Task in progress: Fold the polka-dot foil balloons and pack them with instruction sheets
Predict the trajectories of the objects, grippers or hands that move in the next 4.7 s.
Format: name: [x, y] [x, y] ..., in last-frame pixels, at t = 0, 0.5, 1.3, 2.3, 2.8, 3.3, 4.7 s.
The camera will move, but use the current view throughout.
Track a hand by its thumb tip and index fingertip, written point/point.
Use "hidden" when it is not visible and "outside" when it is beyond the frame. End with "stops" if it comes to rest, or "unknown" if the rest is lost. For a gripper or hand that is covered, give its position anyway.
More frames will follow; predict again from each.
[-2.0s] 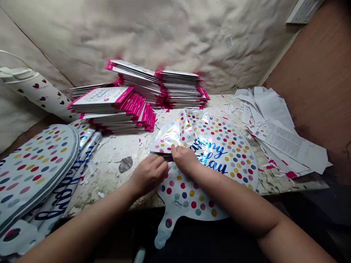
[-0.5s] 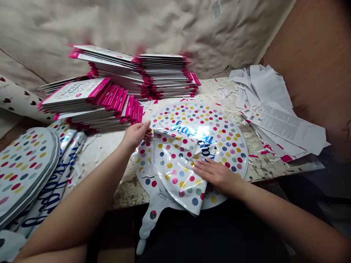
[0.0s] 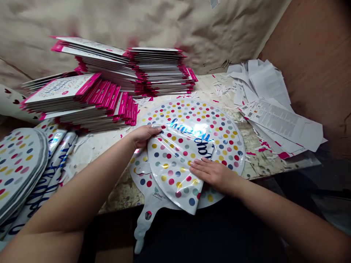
polka-dot foil birthday balloon: [178, 164] [180, 163] [182, 163] [176, 154] [171, 151] [172, 152] [181, 150]
left hand: [163, 129]/[162, 127] [187, 147]/[189, 132] [181, 147]/[180, 131] [182, 156]/[187, 140] [182, 179]/[180, 155] [183, 181]/[181, 157] [173, 155]/[169, 153]
right hand: [202, 174]/[190, 170] [203, 173]/[192, 172] [207, 173]/[196, 174] [207, 144]/[213, 155] [202, 137]/[204, 139] [201, 157]/[194, 150] [183, 155]/[184, 138]

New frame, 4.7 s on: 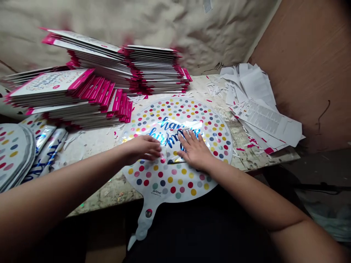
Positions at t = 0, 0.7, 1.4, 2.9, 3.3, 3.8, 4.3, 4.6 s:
polka-dot foil birthday balloon: [174, 146] [182, 152] [191, 155] [219, 141] [218, 140] [205, 144] [185, 150] hidden
white and pink printed paper sleeve: [270, 123] [276, 121] [208, 132] [189, 171] [196, 171] [193, 163] [194, 154] [192, 160]
left hand: [167, 150]/[163, 149] [171, 150]/[176, 144] [180, 159]/[180, 154] [206, 153]/[204, 151] [206, 148]/[206, 148] [197, 146]/[199, 145] [189, 159]/[170, 125] [180, 151]/[180, 146]
right hand: [177, 151]/[178, 136] [244, 114]/[244, 108] [200, 159]/[195, 154] [220, 136]/[222, 135] [214, 135]/[216, 131] [207, 135]/[205, 131] [202, 155]/[200, 141] [206, 133]/[204, 134]

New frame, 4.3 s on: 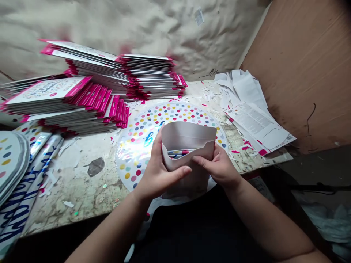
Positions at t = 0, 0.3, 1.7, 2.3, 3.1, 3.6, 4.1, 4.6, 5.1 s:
white and pink printed paper sleeve: [188, 157] [187, 162] [178, 157] [192, 155] [192, 151] [183, 145] [185, 142] [82, 109] [47, 91]
left hand: [184, 162]/[165, 130] [175, 155]/[175, 150] [174, 184]/[181, 190] [180, 194]/[184, 185] [180, 173]/[182, 179] [173, 163]/[175, 169] [165, 164]/[163, 145] [20, 140]/[14, 114] [102, 121]/[111, 120]
right hand: [196, 158]/[195, 144] [200, 136]/[199, 137] [233, 165]/[241, 166] [194, 192]/[191, 186] [204, 183]/[192, 175] [180, 176]/[178, 160] [226, 166]/[225, 153] [191, 144]/[191, 127] [203, 192]/[189, 186]

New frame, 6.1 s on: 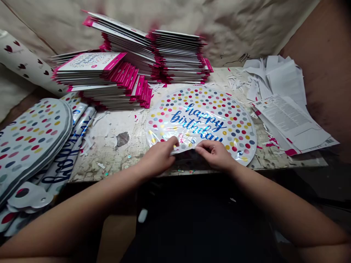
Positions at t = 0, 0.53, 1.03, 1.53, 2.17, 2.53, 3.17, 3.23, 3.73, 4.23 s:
polka-dot foil birthday balloon: [202, 128] [196, 132] [193, 135] [195, 114] [189, 120] [181, 119] [173, 117] [173, 114] [172, 115] [169, 113]
left hand: [172, 158]/[179, 149] [161, 158]/[166, 154] [148, 155]/[157, 144] [159, 119]/[159, 112] unknown
right hand: [196, 148]/[197, 154] [209, 173]/[197, 154] [244, 143]/[234, 137] [229, 115]/[234, 121] [195, 141]/[196, 125] [239, 128]/[232, 121] [161, 139]/[148, 134] [163, 140]/[149, 133] [168, 139]/[157, 135] [202, 106]/[210, 94]

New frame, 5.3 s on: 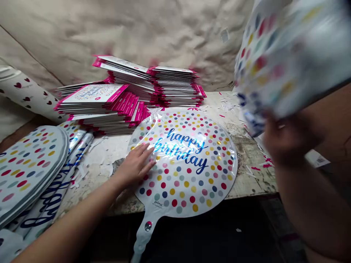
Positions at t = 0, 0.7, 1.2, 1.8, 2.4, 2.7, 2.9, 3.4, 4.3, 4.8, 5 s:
polka-dot foil birthday balloon: [285, 62] [188, 174] [189, 172] [193, 168] [204, 153] [210, 150] [216, 147] [194, 149] [185, 158] [190, 175] [190, 176]
left hand: [155, 162]/[155, 148] [175, 126]/[176, 136] [184, 131]/[184, 136] [182, 145]/[185, 136] [215, 180]/[211, 179] [210, 163]/[212, 146] [219, 168]/[218, 150] [203, 179]/[201, 167] [177, 200]/[182, 195] [207, 163]/[211, 150] [208, 165]/[210, 150]
right hand: [266, 115]/[260, 104] [208, 181]/[199, 178] [209, 182]/[199, 179] [208, 189]/[199, 173] [221, 152]/[215, 149] [237, 141]/[240, 139] [242, 138]/[242, 135] [203, 171]/[191, 160] [192, 192]/[184, 177] [219, 183]/[208, 180] [225, 189]/[212, 181]

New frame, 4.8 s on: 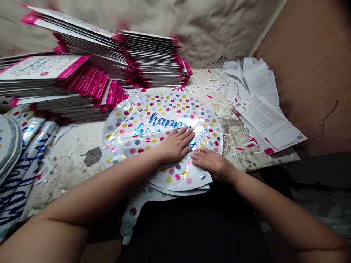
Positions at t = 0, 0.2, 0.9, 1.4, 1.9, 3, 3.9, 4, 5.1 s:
polka-dot foil birthday balloon: [173, 161] [173, 161] [163, 162] [163, 153] [161, 155] [182, 147] [184, 143] [184, 149] [185, 187]
white and pink printed paper sleeve: [268, 123] [268, 123] [268, 123] [268, 123] [268, 123] [268, 123] [268, 123] [271, 122] [177, 149]
left hand: [191, 147]/[196, 134] [192, 150]/[195, 134] [186, 154]/[193, 141] [141, 168]/[144, 147] [166, 191]/[167, 163] [168, 160]/[167, 167] [176, 152]/[171, 149] [168, 154]/[165, 146] [155, 175]/[163, 172]
right hand: [202, 167]/[190, 164] [207, 172]/[195, 165] [198, 168]/[192, 169] [189, 140]/[193, 147] [186, 162]/[188, 139] [196, 154]/[192, 155] [205, 129]/[211, 113] [238, 115]/[250, 105] [185, 182]/[179, 176]

